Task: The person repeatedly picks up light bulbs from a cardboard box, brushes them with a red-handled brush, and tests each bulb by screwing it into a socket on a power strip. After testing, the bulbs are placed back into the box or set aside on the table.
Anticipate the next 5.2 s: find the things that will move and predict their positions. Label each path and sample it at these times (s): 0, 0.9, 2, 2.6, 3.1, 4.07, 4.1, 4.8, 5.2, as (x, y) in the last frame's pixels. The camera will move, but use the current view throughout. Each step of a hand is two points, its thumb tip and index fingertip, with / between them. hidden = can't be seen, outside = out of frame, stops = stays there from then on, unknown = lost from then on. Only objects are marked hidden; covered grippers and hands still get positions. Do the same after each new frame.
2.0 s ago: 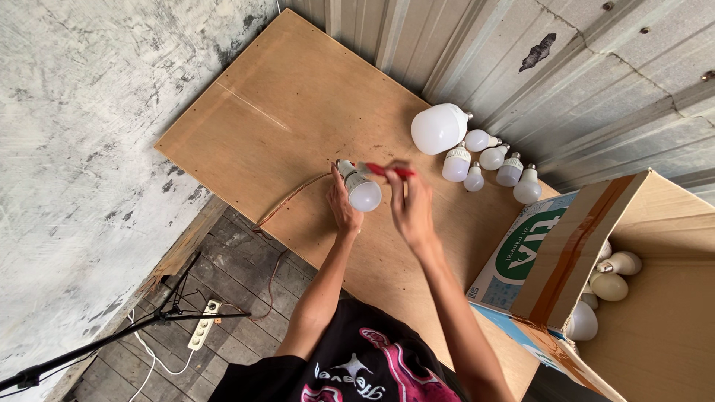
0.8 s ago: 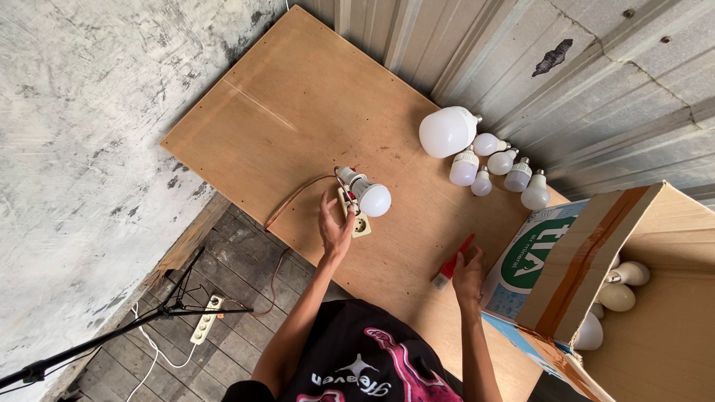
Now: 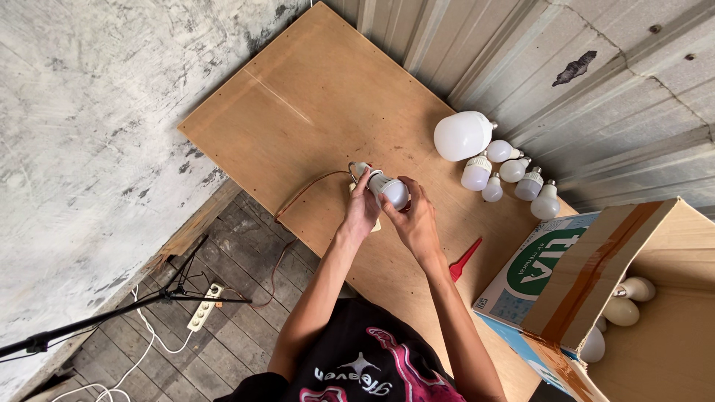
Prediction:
white bulb with ribbed neck: (391, 191) (391, 194) (392, 197) (391, 196) (396, 196) (416, 232) (417, 235) (460, 281) (493, 259)
left hand: (365, 172)/(376, 172) (369, 171)/(382, 175) (371, 172)/(382, 178) (368, 172)/(382, 176) (370, 172)/(382, 176) (369, 171)/(388, 178) (370, 172)/(389, 178) (450, 292)/(446, 269) (481, 269)/(482, 248)
right hand: (379, 197)/(399, 178) (381, 218)/(388, 182) (383, 211)/(398, 186) (377, 214)/(406, 178) (384, 205)/(403, 183) (427, 241)/(420, 226) (428, 244)/(422, 228) (472, 289)/(461, 282) (501, 266)/(501, 264)

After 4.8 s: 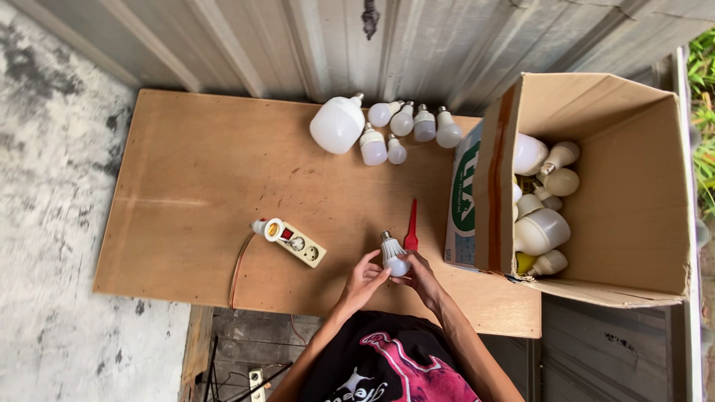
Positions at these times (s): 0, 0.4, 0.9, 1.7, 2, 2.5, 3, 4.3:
white bulb with ribbed neck: (393, 256) (410, 216) (430, 151) stops
white cylindrical LED bulb: (516, 194) (516, 194) (516, 194) (516, 194) (516, 194) (516, 194) (516, 194) (512, 210)
left hand: (389, 272)/(380, 252) (408, 230)/(399, 210) (423, 173)/(418, 154) (420, 173)/(421, 164) (436, 175)/(440, 172) (607, 166)/(617, 138) (558, 159)/(549, 148) (493, 209)/(491, 176)
right hand: (405, 256)/(398, 254) (416, 219)/(421, 213) (425, 158)/(437, 152) (427, 165)/(437, 159) (446, 182)/(448, 166) (663, 158)/(622, 137) (542, 152)/(535, 136) (480, 233)/(521, 194)

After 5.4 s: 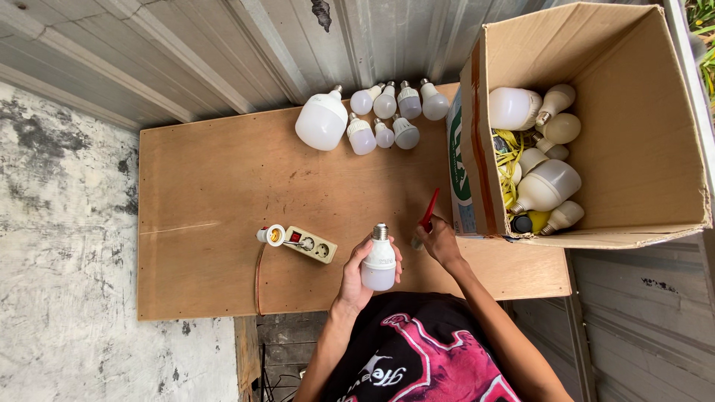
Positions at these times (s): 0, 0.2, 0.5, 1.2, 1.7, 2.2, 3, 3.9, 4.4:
red-handled brush: (427, 218) (416, 216) (426, 213) (424, 231) (432, 223) (431, 234) (426, 238) (414, 245) (425, 237)
left hand: (367, 241)/(391, 241) (362, 237)/(388, 235) (358, 237)/(386, 236) (362, 236)/(389, 237) (360, 239)/(388, 241) (359, 241)/(386, 242) (361, 244)/(381, 232) (361, 247)/(379, 232) (382, 261)/(380, 232)
right hand: (416, 225)/(422, 226) (410, 219)/(409, 215) (420, 214)/(412, 206) (416, 234)/(409, 230) (430, 222)/(418, 220) (431, 225)/(419, 234) (419, 236)/(411, 240) (404, 245)/(402, 245) (417, 236)/(410, 236)

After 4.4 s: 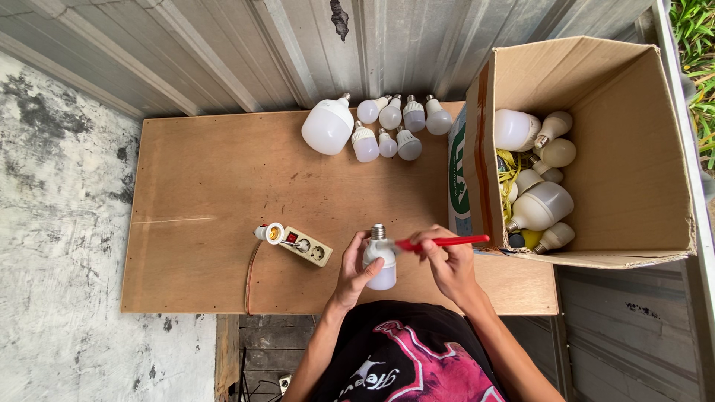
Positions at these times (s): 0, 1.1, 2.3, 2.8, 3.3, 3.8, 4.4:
left hand: (383, 264)/(381, 237) (388, 269)/(383, 235) stops

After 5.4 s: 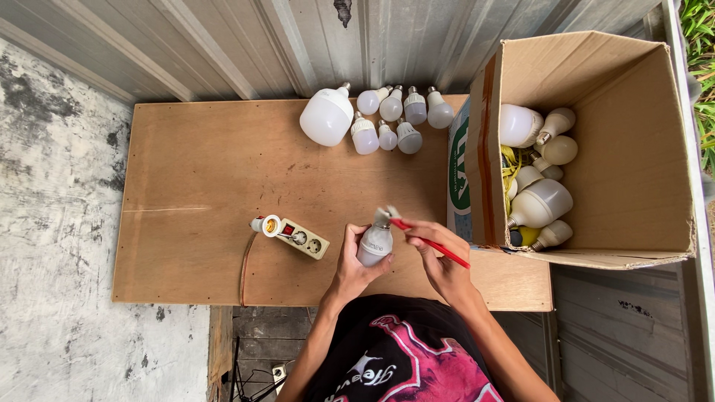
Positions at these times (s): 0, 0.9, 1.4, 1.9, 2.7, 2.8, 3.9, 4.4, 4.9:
red-handled brush: (422, 237) (445, 224) (439, 237) (419, 232) (428, 204) (433, 215) (437, 223) (439, 232) (440, 233)
left hand: (393, 258)/(373, 233) (395, 264)/(377, 236) (398, 267)/(379, 238) (386, 257)/(369, 228) (382, 265)/(369, 234) stops
right hand: (412, 238)/(409, 232) (442, 225)/(439, 219) (431, 234)/(431, 230) (414, 233)/(414, 232) (425, 202)/(418, 204) (435, 209)/(425, 212) (440, 222)/(430, 220) (445, 228)/(434, 225) (446, 227)/(435, 224)

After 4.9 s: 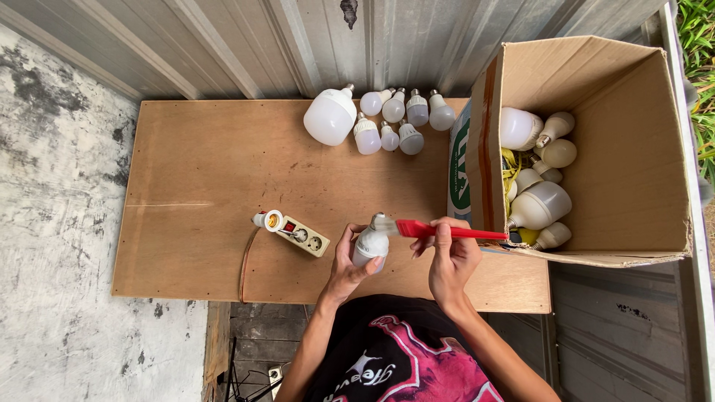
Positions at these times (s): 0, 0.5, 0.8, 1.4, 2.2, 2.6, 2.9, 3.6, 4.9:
red-handled brush: (438, 231) (435, 226) (430, 223) (434, 218) (413, 212) (422, 199) (435, 204) (438, 212) (391, 264)
white cylindrical LED bulb: (371, 246) (370, 244) (367, 243) (373, 247) (384, 261) (379, 259) (367, 248) (365, 238) (362, 234)
left hand: (379, 263)/(370, 232) (380, 263)/(371, 232) (379, 260)/(368, 233) (389, 261)/(373, 236) (392, 270)/(384, 244) (390, 273)/(378, 244) (382, 263)/(364, 232) (378, 251)/(365, 223) (355, 236)/(358, 215)
right hand: (444, 225)/(433, 222) (441, 222)/(432, 220) (433, 217)/(425, 216) (430, 214)/(427, 214) (408, 204)/(411, 202) (417, 189)/(414, 190) (447, 192)/(433, 196) (437, 208)/(430, 206) (386, 259)/(386, 260)

